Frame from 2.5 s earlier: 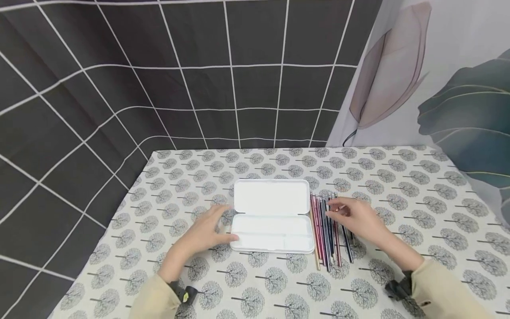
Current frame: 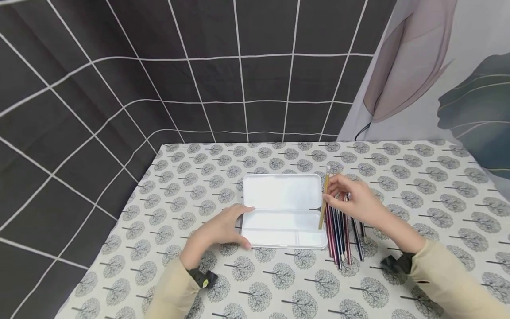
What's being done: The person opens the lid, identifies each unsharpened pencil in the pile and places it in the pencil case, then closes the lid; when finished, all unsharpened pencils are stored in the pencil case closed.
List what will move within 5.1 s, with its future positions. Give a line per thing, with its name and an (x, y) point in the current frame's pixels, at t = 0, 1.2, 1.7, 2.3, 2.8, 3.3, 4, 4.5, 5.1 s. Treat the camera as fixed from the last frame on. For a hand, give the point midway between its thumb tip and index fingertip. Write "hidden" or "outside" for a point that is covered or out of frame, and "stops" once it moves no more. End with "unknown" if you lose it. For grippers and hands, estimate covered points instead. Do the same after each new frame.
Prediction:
yellow pencil: (324, 202) (280, 227) (284, 227) (284, 227) (284, 227) (284, 227) (284, 227) (284, 227) hidden
red pencil: (329, 229) (329, 229) (329, 229) (329, 229) (330, 221) (341, 191) (294, 205) (284, 223) (284, 226)
right hand: (330, 195) (298, 230) (333, 212) (329, 214) (334, 211) (343, 189) (299, 212) (300, 227) (321, 214)

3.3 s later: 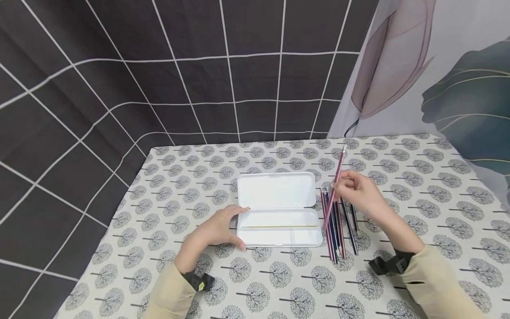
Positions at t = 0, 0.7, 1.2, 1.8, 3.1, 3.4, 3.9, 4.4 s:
red pencil: (334, 188) (288, 204) (279, 222) stops
red pencil: (328, 226) (328, 226) (328, 226) (328, 226) (321, 224) (324, 219) (327, 190) (297, 203)
right hand: (335, 186) (293, 210) (295, 225) (314, 212) (325, 216) (326, 210) (331, 189) (302, 207)

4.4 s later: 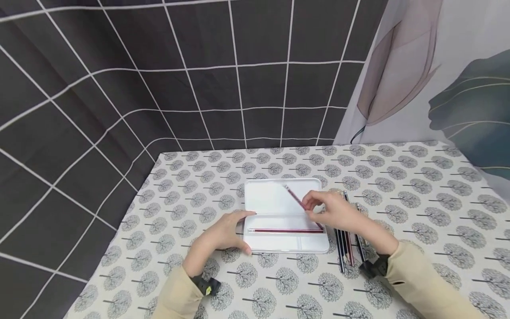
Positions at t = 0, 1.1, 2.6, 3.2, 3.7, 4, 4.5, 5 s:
red pencil: (304, 207) (286, 226) stops
dark blue pencil: (338, 237) (338, 237) (338, 237) (340, 219) (335, 195) (325, 192) (311, 200) (286, 215)
right hand: (309, 212) (309, 231) (336, 222) (340, 209) (340, 187) (330, 187) (315, 204) (294, 219)

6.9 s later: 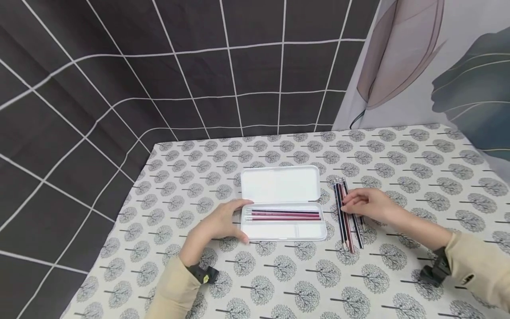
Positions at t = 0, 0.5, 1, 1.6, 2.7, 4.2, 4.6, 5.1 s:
red pencil: (347, 217) (347, 217) (343, 216) (345, 191) (284, 206) (282, 211) stops
right hand: (348, 207) (347, 209) (344, 211) (347, 183) (293, 210) (342, 206) (358, 210) (352, 209)

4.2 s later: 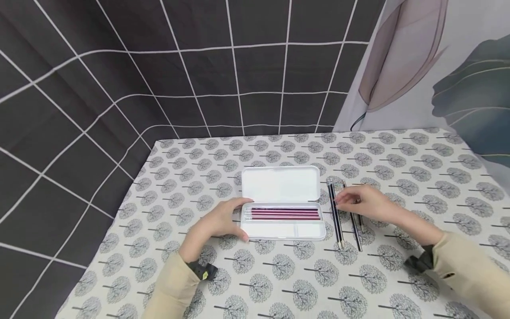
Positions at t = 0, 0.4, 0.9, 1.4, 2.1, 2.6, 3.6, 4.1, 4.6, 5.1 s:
dark blue pencil: (351, 216) (351, 216) (351, 216) (351, 214) (337, 180) (300, 184) (282, 209) stops
right hand: (342, 207) (357, 211) (351, 210) (350, 211) (340, 179) (303, 183) (287, 215) (291, 216) (307, 169) (312, 172)

